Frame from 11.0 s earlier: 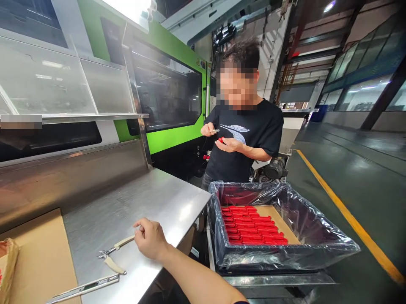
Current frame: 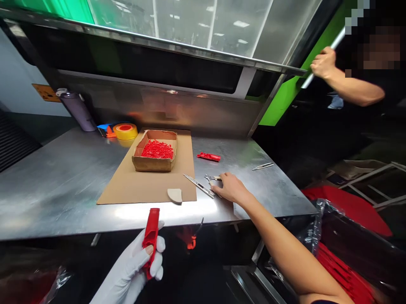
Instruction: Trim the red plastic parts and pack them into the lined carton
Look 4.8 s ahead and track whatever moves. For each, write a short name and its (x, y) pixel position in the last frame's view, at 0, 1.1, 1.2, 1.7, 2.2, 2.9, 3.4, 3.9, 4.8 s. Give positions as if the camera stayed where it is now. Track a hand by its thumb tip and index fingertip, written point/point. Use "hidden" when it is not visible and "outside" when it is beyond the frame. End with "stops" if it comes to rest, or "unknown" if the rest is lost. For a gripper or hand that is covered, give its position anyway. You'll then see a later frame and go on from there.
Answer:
red plastic tube part: (150, 241) (139, 242) (138, 243) (137, 242) (137, 241) (137, 239) (136, 237) stops
cream-handled cutting pliers: (214, 181) (166, 253) (160, 252) (148, 256) stops
left hand: (156, 242)/(160, 226) (147, 247)/(149, 253) (145, 245)/(150, 248) unknown
right hand: (213, 187)/(220, 182) (168, 273)/(169, 243) (166, 268)/(167, 250) (162, 263)/(162, 260) (164, 262)/(162, 266) (161, 259)/(159, 258) (163, 253)/(160, 260) (157, 260)/(159, 253) (154, 261)/(157, 253)

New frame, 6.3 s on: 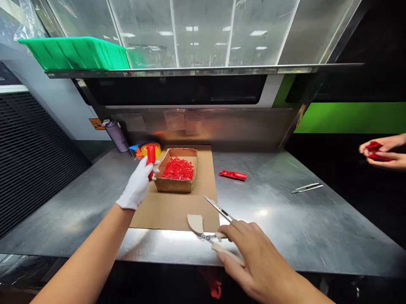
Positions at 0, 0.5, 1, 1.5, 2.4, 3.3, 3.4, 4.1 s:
red plastic tube part: (151, 160) (137, 201) (149, 200) (145, 207) stops
red plastic tube part: (233, 176) (233, 176) (226, 178) (183, 288) (148, 277) (152, 274) stops
cream-handled cutting pliers: (217, 242) (235, 175) (236, 178) (196, 268) (176, 303) outside outside (158, 302)
left hand: (155, 164)/(156, 155) (137, 197)/(145, 193) (143, 201)/(148, 196) outside/(188, 303) (148, 287)/(155, 269) (159, 283)/(159, 276) (158, 288)/(158, 274) (156, 284)/(158, 272)
right hand: (225, 251)/(218, 241) (235, 182)/(237, 176) (233, 185)/(235, 179) (211, 269)/(196, 259) outside/(181, 289) outside outside outside

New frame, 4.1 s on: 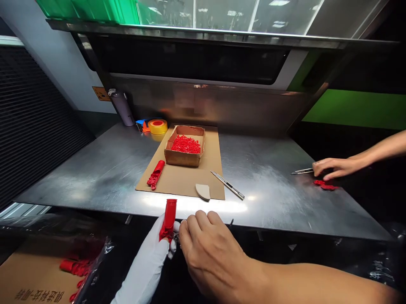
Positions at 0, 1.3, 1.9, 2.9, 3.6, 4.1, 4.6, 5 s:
red plastic tube part: (168, 221) hidden (173, 119) (155, 210) (175, 242) (169, 257) (171, 263) (169, 261)
cream-handled cutting pliers: (178, 237) (190, 223) (237, 187) (241, 175) stops
silver utility knife: (228, 186) (228, 186) (228, 186) (220, 179) (184, 232) (188, 237) (188, 243) (186, 246)
right hand: (189, 248)/(190, 244) (199, 230)/(200, 226) (238, 190)/(236, 183) (225, 182)/(221, 181) (172, 257)/(179, 250) (197, 234)/(198, 241) (190, 242)/(201, 243) (189, 243)/(201, 245)

